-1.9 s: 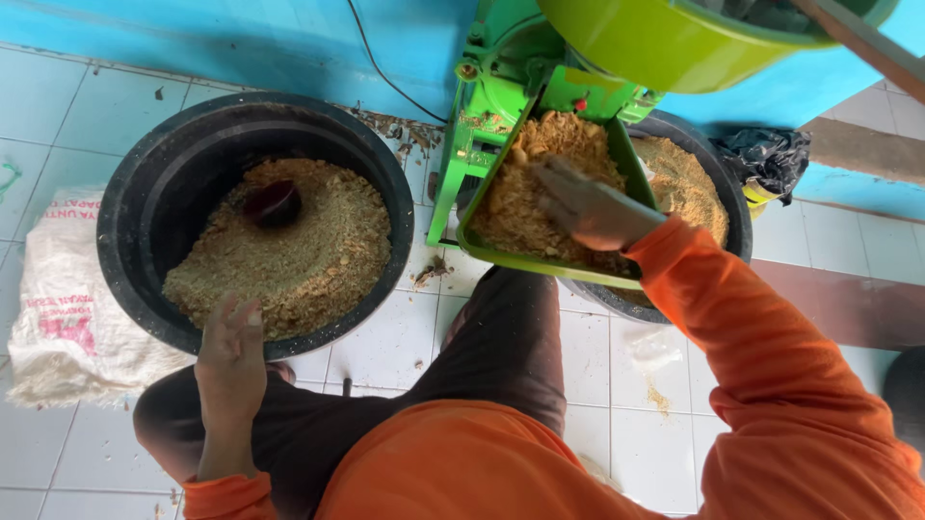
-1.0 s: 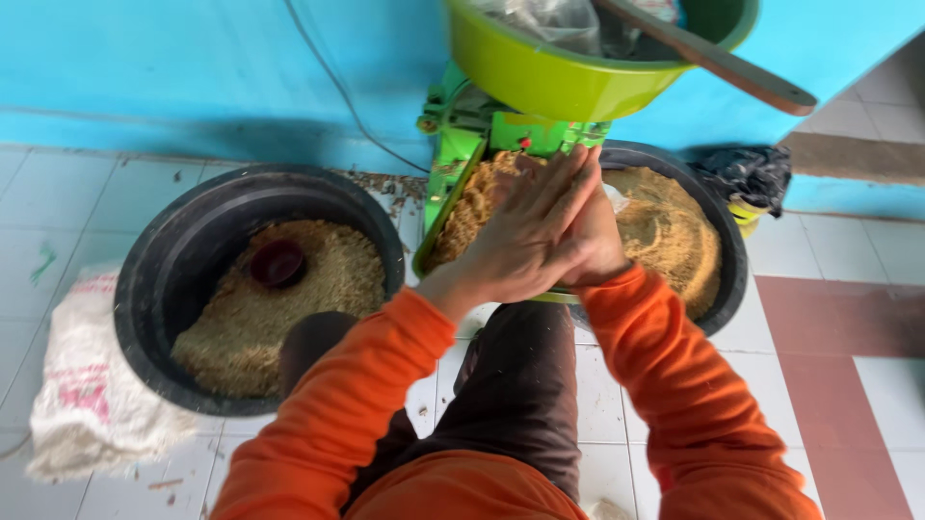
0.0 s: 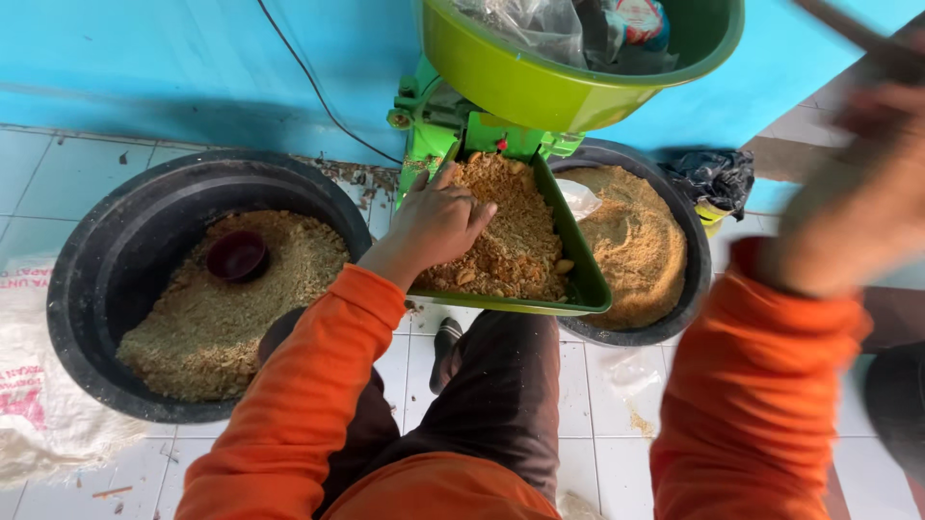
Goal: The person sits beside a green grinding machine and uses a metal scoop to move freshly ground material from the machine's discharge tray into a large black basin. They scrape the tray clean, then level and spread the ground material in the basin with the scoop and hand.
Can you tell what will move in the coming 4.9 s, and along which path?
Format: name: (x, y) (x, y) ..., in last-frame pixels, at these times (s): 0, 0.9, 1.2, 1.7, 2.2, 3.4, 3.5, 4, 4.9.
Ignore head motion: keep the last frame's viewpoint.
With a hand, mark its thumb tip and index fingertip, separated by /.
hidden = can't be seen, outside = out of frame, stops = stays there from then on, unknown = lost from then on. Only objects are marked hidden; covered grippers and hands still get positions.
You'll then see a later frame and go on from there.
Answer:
long wooden spatula: (864, 35) (587, 234) (590, 226) (557, 202) (555, 197) (561, 208) (564, 211) (565, 223) (565, 203)
left hand: (483, 215)/(460, 222) (490, 190)/(475, 171) (489, 194)/(479, 165) (486, 196)/(469, 175) (486, 206)/(476, 185) (481, 206)/(469, 193) (479, 209)/(466, 194) (478, 209)/(475, 187) (480, 202)/(463, 199)
right hand: (848, 115)/(881, 90) (626, 262)/(664, 270) (620, 244)/(658, 249) (572, 226)/(604, 225) (575, 228)/(603, 222) (579, 230)/(610, 232) (584, 229)/(614, 234) (594, 249)/(622, 259) (602, 219)/(631, 223)

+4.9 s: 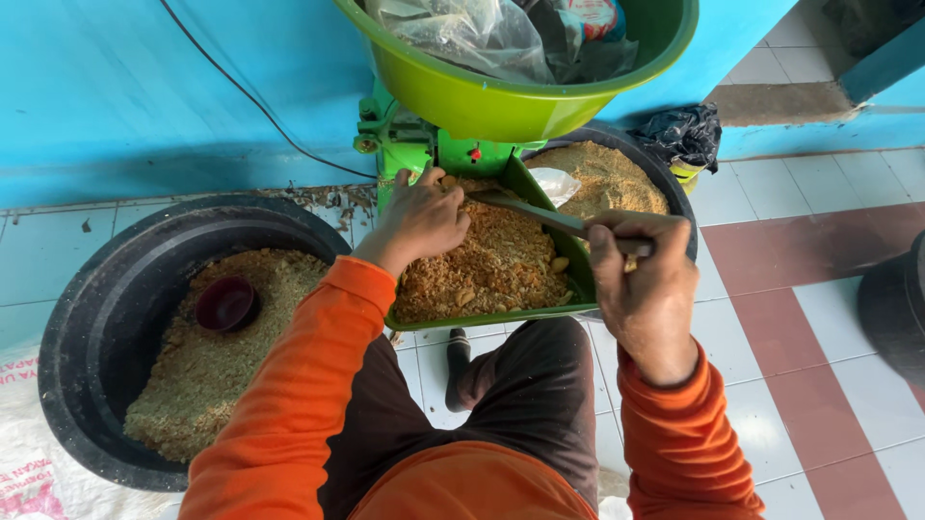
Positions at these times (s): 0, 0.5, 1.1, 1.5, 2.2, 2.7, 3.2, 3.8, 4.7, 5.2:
long wooden spatula: (556, 220) (525, 219) (534, 228) (567, 230) (525, 233) (516, 229) (507, 225) (586, 234) (581, 258) (548, 230)
left hand: (463, 213)/(445, 212) (456, 216)/(428, 227) (438, 219)/(430, 215) (452, 224)/(434, 212) (454, 223)/(426, 228) (454, 227)/(428, 223) (456, 229)/(428, 225) (451, 229)/(452, 204) (441, 207)/(441, 208) (432, 234)/(429, 235)
right hand: (592, 220)/(622, 220) (544, 245)/(569, 244) (561, 250)/(585, 248) (619, 256)/(648, 255) (557, 247)/(583, 250) (545, 255)/(574, 256) (526, 267)/(553, 260) (623, 250)/(659, 243) (621, 293)/(650, 294) (576, 258)/(600, 257)

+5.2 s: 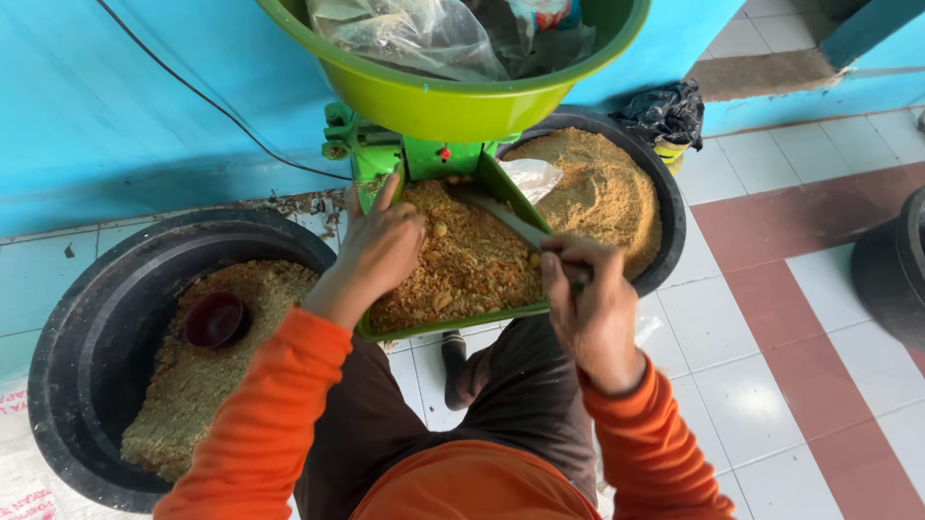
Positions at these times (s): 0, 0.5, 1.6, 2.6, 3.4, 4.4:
long wooden spatula: (520, 227) (509, 222) (500, 217) (502, 217) (554, 236) (486, 226)
left hand: (410, 237)/(408, 238) (411, 235)/(409, 237) (434, 230)/(433, 234) (436, 305)/(454, 297) (452, 236)/(450, 242) (436, 276)/(423, 268)
right hand: (551, 254)/(574, 251) (549, 258)/(571, 251) (522, 254)/(547, 247) (538, 263)/(560, 257) (597, 235)/(623, 229) (536, 257)/(549, 247)

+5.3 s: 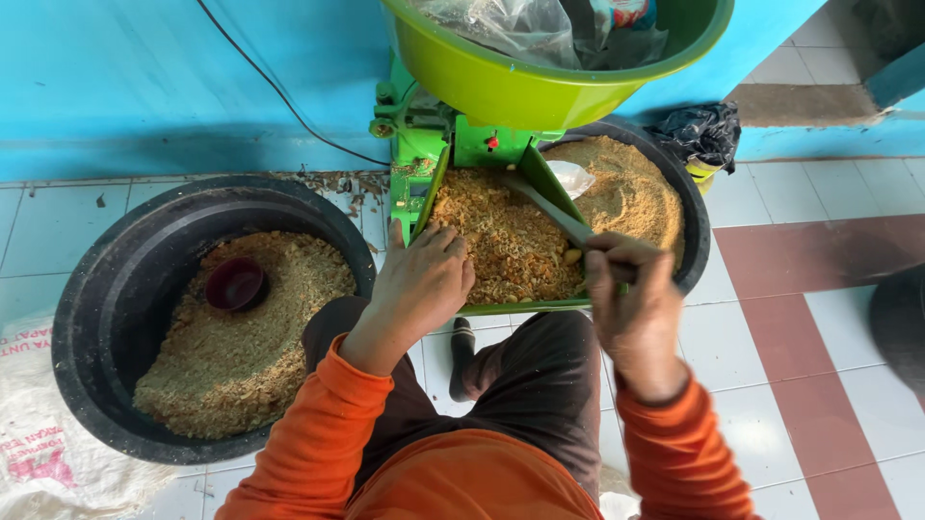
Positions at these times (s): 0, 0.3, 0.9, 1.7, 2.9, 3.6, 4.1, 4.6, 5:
long wooden spatula: (564, 221) (547, 225) (593, 243) (600, 251) (566, 231) (530, 216) (581, 236) (607, 245) (574, 229)
left hand: (465, 263)/(453, 250) (465, 266)/(455, 249) (439, 203)/(434, 211) (464, 184)/(464, 193) (474, 189)/(473, 183) (439, 386)/(441, 385) (463, 380)/(465, 369) (440, 208)/(435, 215) (435, 204)/(433, 211)
right hand: (600, 263)/(624, 256) (577, 268)/(600, 266) (641, 275)/(668, 281) (639, 292)/(670, 297) (582, 264)/(605, 263) (553, 258)/(575, 256) (632, 281)/(658, 277) (640, 260)/(666, 257) (589, 270)/(612, 266)

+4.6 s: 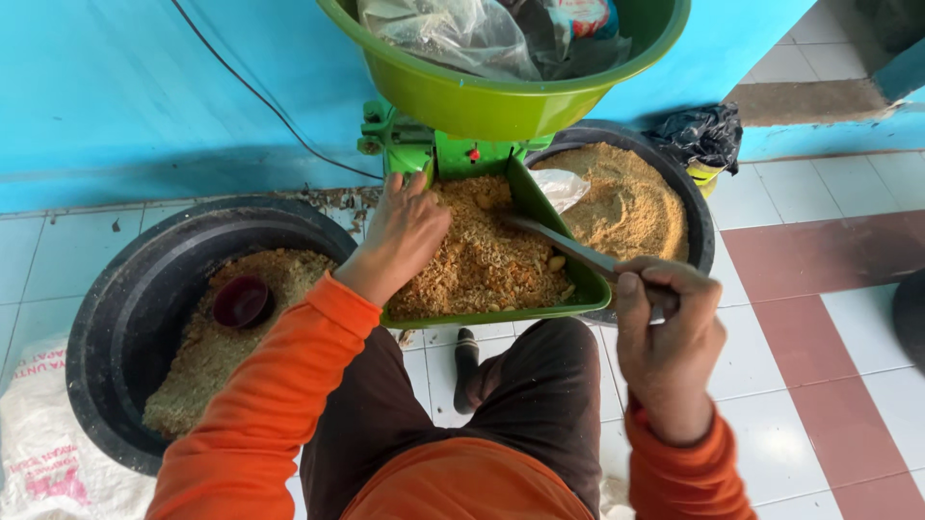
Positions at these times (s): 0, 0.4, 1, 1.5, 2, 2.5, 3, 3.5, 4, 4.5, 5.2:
long wooden spatula: (581, 251) (549, 236) (558, 251) (521, 234) (506, 234) (543, 254) (532, 252) (544, 250) (537, 235) (577, 266) (522, 224)
left hand: (427, 221)/(423, 228) (422, 217)/(420, 224) (416, 211)/(422, 218) (441, 197)/(454, 182) (432, 237)/(428, 226) (423, 221)/(417, 233) (435, 201)/(452, 197) (424, 227)/(434, 213) (427, 208)/(447, 212) (455, 210)/(457, 212) (444, 205)/(442, 198)
right hand: (615, 265)/(640, 262) (567, 277)/(587, 273) (579, 290)/(604, 288) (545, 279)/(561, 274) (536, 279)/(552, 275) (559, 283)/(580, 281) (546, 298)/(565, 292) (568, 294)/(588, 287) (566, 270)/(583, 269) (619, 299)/(642, 294) (538, 257)/(552, 254)

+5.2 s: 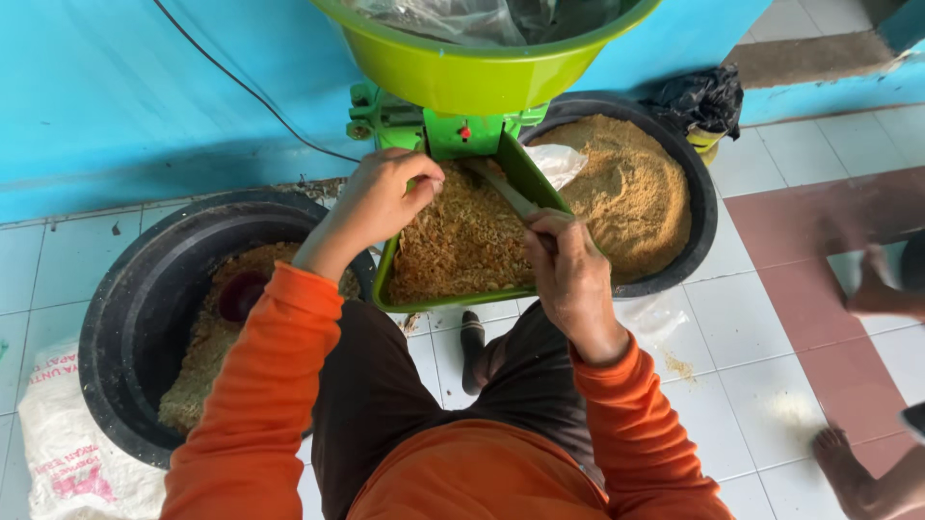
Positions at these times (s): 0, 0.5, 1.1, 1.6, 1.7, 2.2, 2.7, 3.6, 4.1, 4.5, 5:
long wooden spatula: (517, 201) (521, 199) (519, 220) (493, 216) (493, 216) (596, 235) (533, 218) (574, 243) (575, 246) (559, 222) (508, 204)
left hand: (437, 186)/(436, 180) (349, 244)/(347, 237) (270, 516)/(261, 507) (383, 272)/(383, 248) (398, 270)/(408, 257) (410, 246)/(405, 255) (441, 181)/(443, 181) (474, 175)/(482, 175) (467, 181)/(467, 188) (444, 164)/(458, 163) (427, 235)/(439, 222)
right hand: (535, 233)/(549, 229) (545, 236)/(559, 229) (576, 245)/(598, 235) (522, 254)/(534, 245) (515, 250)/(528, 241) (659, 250)/(681, 242) (564, 261)/(577, 254) (615, 292)/(626, 283) (613, 296)/(627, 288) (598, 266)/(608, 257) (526, 240)/(536, 233)

